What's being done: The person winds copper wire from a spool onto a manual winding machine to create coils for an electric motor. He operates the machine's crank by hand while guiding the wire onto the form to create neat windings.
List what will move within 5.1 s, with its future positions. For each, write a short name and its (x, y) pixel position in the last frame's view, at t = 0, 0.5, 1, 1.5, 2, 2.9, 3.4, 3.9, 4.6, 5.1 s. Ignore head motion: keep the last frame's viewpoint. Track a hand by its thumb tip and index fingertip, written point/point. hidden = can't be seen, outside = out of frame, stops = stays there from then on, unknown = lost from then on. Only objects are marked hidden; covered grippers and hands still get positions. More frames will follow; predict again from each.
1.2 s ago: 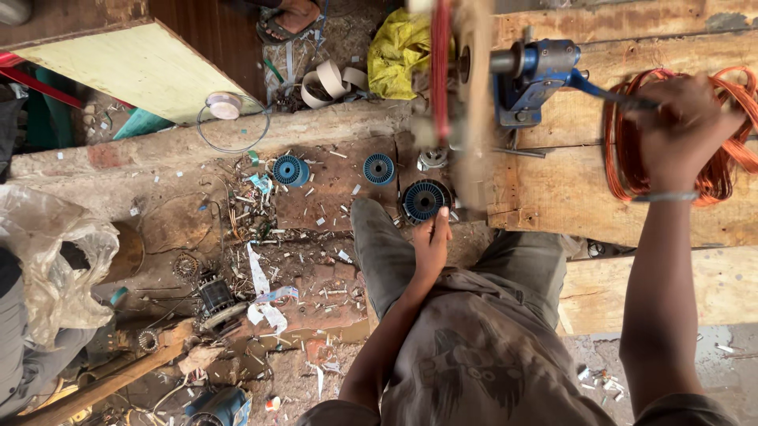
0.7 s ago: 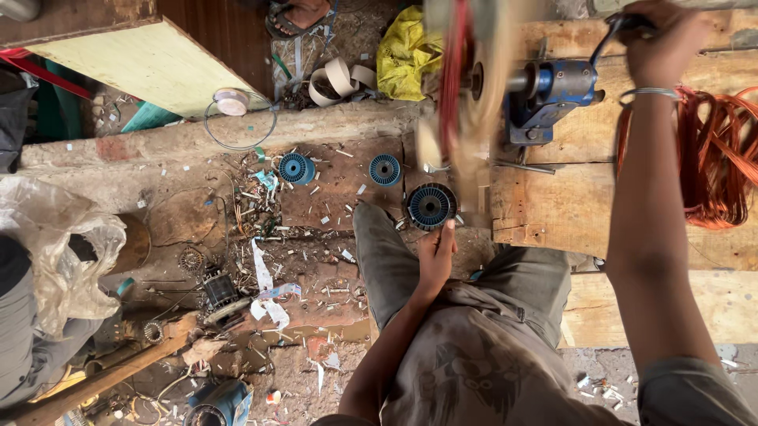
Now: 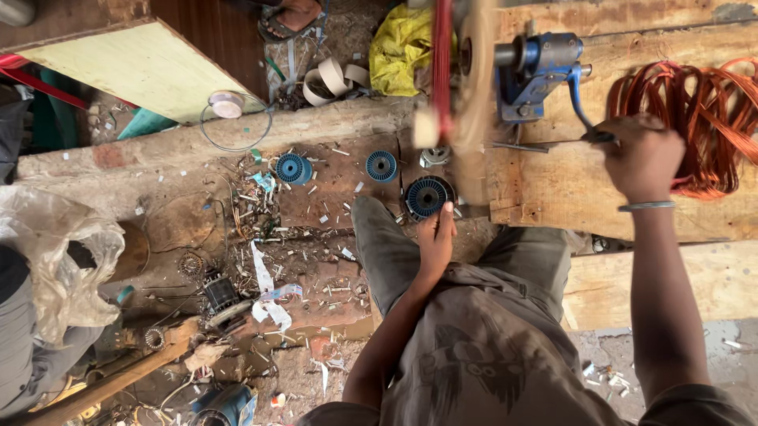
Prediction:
blue crank handle with black grip: (589, 130) (639, 12) (584, 73) (603, 115) outside (607, 112) outside (563, 105) (643, 24) (584, 51)
left hand: (449, 207)/(449, 236) (450, 211)/(450, 238) (453, 208)/(453, 234) (449, 208)/(449, 233) (447, 208)/(448, 235) (447, 208)/(447, 234) (445, 207)/(447, 234) (449, 210)/(450, 235) (447, 209)/(451, 242) (442, 189)/(439, 223)
right hand: (610, 130)/(601, 129) (657, 13)/outside (575, 75)/(577, 68) (621, 114)/(622, 111) outside (628, 116)/(624, 108) (626, 3)/outside (568, 110)/(567, 106) (657, 16)/(665, 2) (584, 34)/(579, 34)

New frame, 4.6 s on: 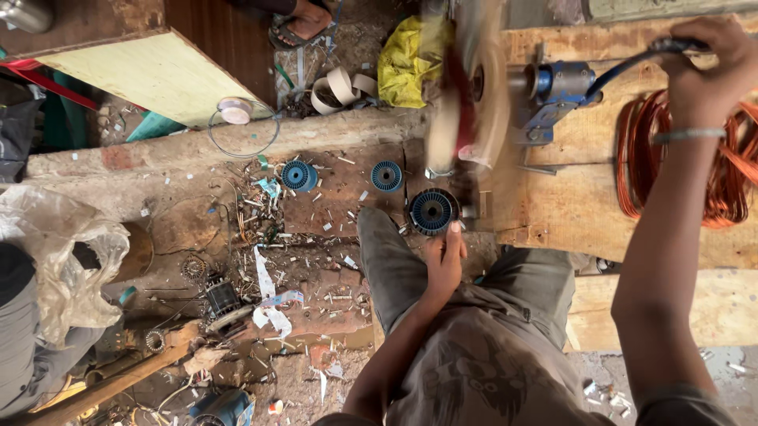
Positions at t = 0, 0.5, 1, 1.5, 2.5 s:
blue crank handle with black grip: (651, 52) (592, 73) (570, 132) (597, 165) (597, 165)
wooden winding form with red copper coil: (476, 89) (474, 84) (468, 87) (501, 83) (504, 78)
left hand: (454, 226)/(457, 258) (449, 205)/(445, 239) (450, 174)/(442, 204) (451, 203)/(452, 235) (497, 89)/(496, 77)
right hand: (665, 44)/(673, 32) (591, 56)/(586, 57) (564, 134)/(572, 127) (570, 194)/(590, 158) (511, 74)/(519, 39)

